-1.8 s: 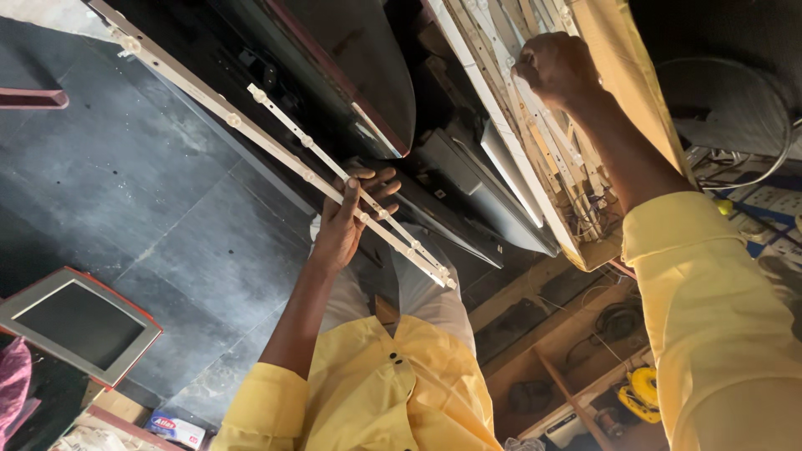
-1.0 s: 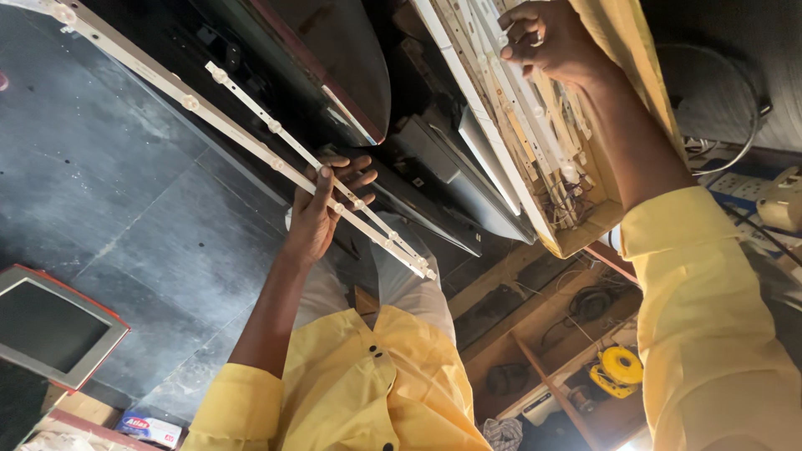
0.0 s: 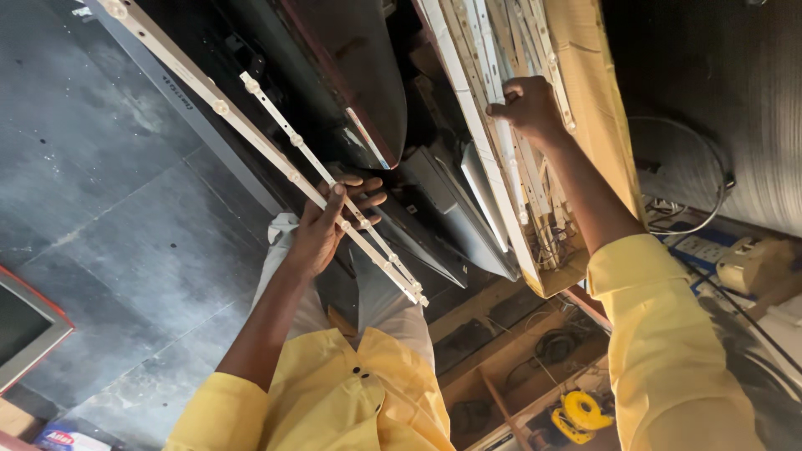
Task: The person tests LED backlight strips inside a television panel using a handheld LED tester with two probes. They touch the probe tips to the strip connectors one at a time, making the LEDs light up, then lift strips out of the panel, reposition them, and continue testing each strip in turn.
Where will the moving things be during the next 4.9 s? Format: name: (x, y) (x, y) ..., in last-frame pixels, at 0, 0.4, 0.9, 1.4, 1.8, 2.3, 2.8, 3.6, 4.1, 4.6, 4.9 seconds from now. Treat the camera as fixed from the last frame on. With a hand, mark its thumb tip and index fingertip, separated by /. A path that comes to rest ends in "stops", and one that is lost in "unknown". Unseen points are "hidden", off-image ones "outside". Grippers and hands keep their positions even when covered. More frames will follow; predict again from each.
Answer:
pair of white LED strips: (276, 150) (279, 152) (324, 134) (321, 111) (318, 102) (319, 108) (316, 103) (371, 139) (384, 159) (392, 173) (376, 153)
pair of white LED strips: (493, 75) (499, 79) (484, 100) (395, 98) (389, 91) (389, 91) (388, 88) (421, 129) (450, 162) (445, 168) (436, 135)
left hand: (336, 188)/(359, 181) (337, 187)/(362, 180) (368, 154)/(385, 136) (377, 110)/(382, 96) (374, 110)/(383, 87) (368, 106)/(375, 85) (378, 101)/(384, 99) (373, 103)/(371, 96) unknown
right hand: (487, 110)/(506, 110) (496, 113)/(508, 108) (488, 152)/(496, 143) (465, 189)/(470, 182) (468, 187)/(473, 179) (472, 187)/(473, 177) (474, 188)/(471, 177) (479, 191)/(479, 180) (476, 199)/(477, 182) (468, 196)/(475, 181) (479, 187)/(478, 173)

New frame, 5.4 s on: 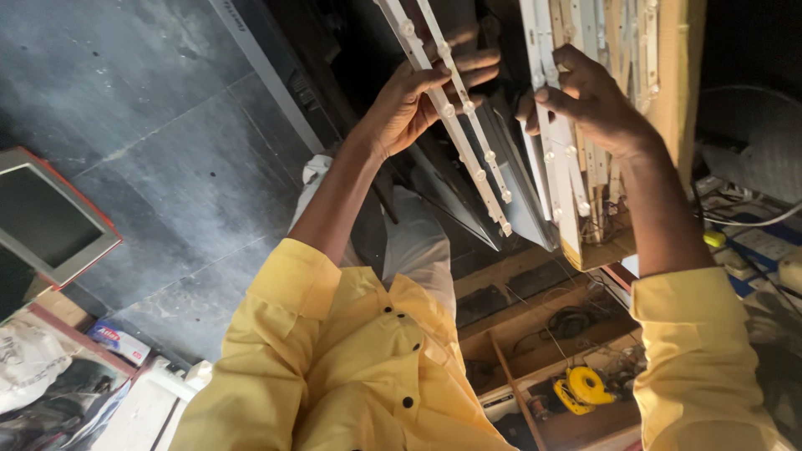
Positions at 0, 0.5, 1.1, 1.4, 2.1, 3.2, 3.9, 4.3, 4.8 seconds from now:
pair of white LED strips: (435, 81) (479, 80) (432, 99) (403, 113) (359, 116) outside outside outside outside
pair of white LED strips: (543, 63) (540, 59) (612, 63) (566, 82) (405, 176) outside hidden hidden hidden
left hand: (449, 69)/(468, 31) (505, 69)/(514, 28) (456, 102)/(449, 54) (402, 121)/(437, 95) (311, 198)/(330, 144) outside outside outside outside
right hand: (541, 97)/(533, 78) (518, 116)/(529, 65) (599, 59)/(631, 32) (561, 102)/(568, 100) (375, 261)/(394, 246) outside/(20, 190) outside outside outside

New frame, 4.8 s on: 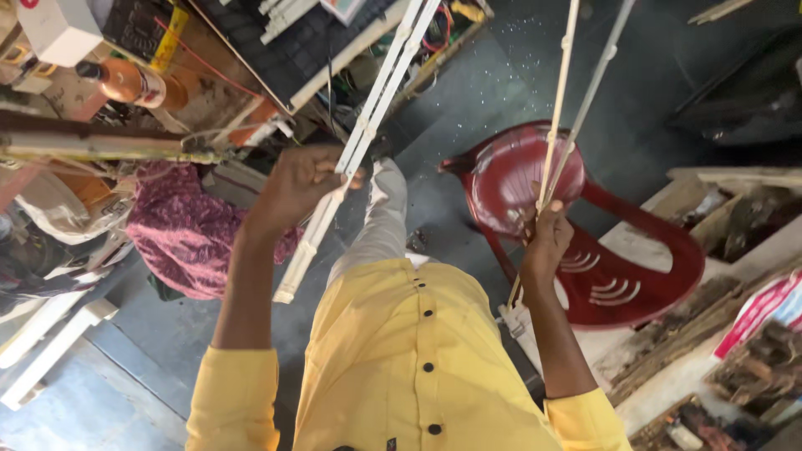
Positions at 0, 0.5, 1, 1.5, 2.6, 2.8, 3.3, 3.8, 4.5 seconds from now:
pair of white LED strips: (373, 113) outside outside (333, 0) (311, 22) stops
pair of white LED strips: (570, 106) outside outside outside outside outside outside outside outside
left hand: (345, 178)/(355, 163) outside outside outside outside outside outside outside outside
right hand: (552, 201)/(533, 187) (590, 18)/(588, 19) outside outside outside outside outside outside outside

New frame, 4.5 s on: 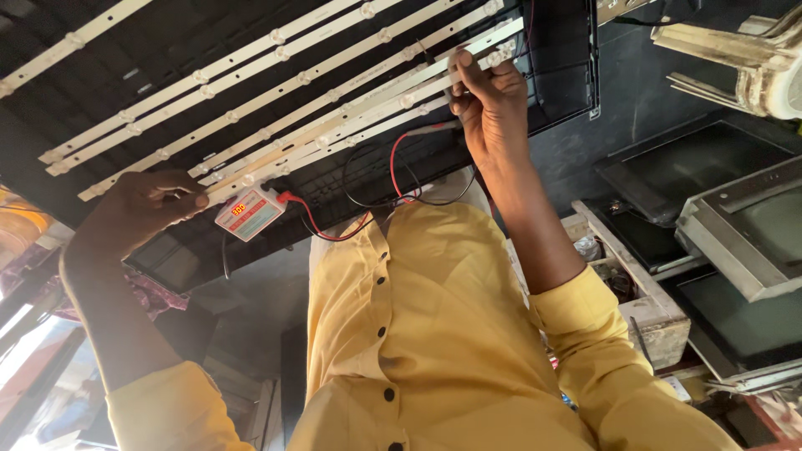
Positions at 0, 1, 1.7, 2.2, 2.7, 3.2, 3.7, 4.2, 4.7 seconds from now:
pair of white LED strips: (357, 118) (341, 89) (349, 94) (343, 96) (339, 103) (342, 99) (293, 71) (311, 80) (313, 96)
grey probe with black lead: (460, 95) (460, 95) (460, 95) (460, 95) (460, 95) (460, 95) (452, 51) (472, 143) (422, 114)
left hand: (202, 203)/(204, 198) (214, 168)/(215, 145) (221, 164)/(228, 140) (222, 161)/(234, 138) (212, 168)/(218, 144) (205, 163)/(208, 141) (173, 155)/(169, 130) (191, 146)/(199, 124) (202, 145)/(212, 123)
right hand: (468, 61)/(467, 62) (548, 2)/(549, 8) (530, 17)/outside (549, 15)/(547, 1) (544, 26)/(531, 11) (536, 22)/(527, 24) (450, 78)/(458, 42) (473, 139)/(456, 130) (424, 136)/(401, 111)

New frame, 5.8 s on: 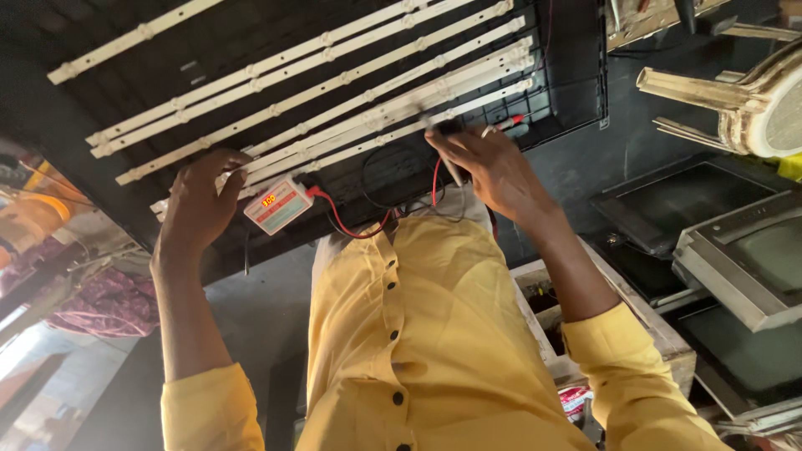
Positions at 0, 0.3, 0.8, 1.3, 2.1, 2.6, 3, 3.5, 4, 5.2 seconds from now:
pair of white LED strips: (357, 123) (346, 118) (352, 96) (337, 95) (360, 105) (377, 75) (383, 63) (369, 81) (359, 78) (369, 43)
grey probe with black lead: (445, 153) (446, 114) stops
left hand: (243, 175)/(244, 158) (230, 172)/(235, 154) (212, 150)/(214, 135) (235, 147)/(219, 134) (247, 143)/(238, 133) (248, 115)/(243, 109) (251, 103)/(245, 97) (249, 104)/(243, 96) (236, 111)/(229, 101) (242, 104)/(239, 94)
right hand: (468, 156)/(438, 126) (524, 73)/(522, 42) (538, 40)/(531, 24) (499, 11)/(480, 2) (476, 71)/(474, 62) (494, 39)/(493, 29) (506, 27)/(507, 15) (578, 4)/outside (592, 10)/outside outside

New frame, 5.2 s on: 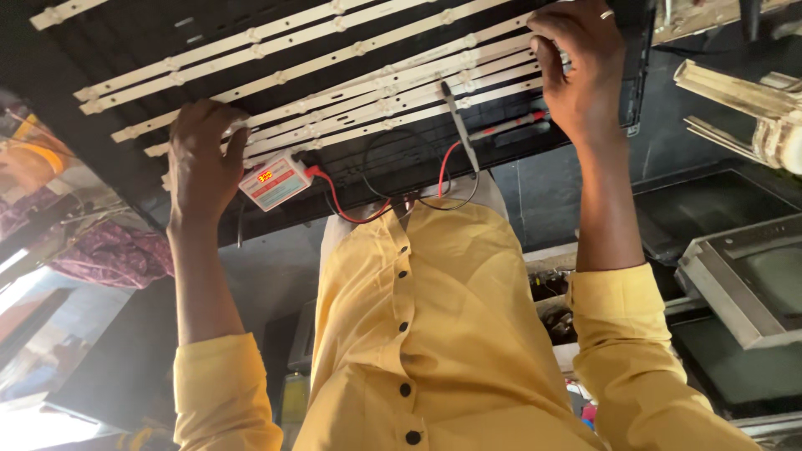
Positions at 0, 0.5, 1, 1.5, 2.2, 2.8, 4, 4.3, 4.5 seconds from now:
pair of white LED strips: (370, 90) (347, 100) (356, 88) (361, 83) (378, 73) (403, 47) stops
grey probe with black lead: (460, 127) (460, 127) (460, 127) (460, 127) (460, 127) (460, 127) (502, 3) outside outside
grey probe with red lead: (505, 127) (505, 127) (505, 127) (505, 127) (505, 127) (505, 127) (643, 22) outside outside
left hand: (244, 132)/(242, 123) (250, 132)/(247, 120) (245, 127)/(245, 119) (241, 117)/(239, 112) (244, 98)/(246, 94) (333, 81)/(335, 70) outside outside outside
right hand: (539, 39)/(534, 30) (477, 44)/(468, 34) (468, 33)/(442, 20) (453, 42)/(431, 29) (477, 42)/(456, 23) (602, 36)/(599, 24) (601, 11)/outside outside outside

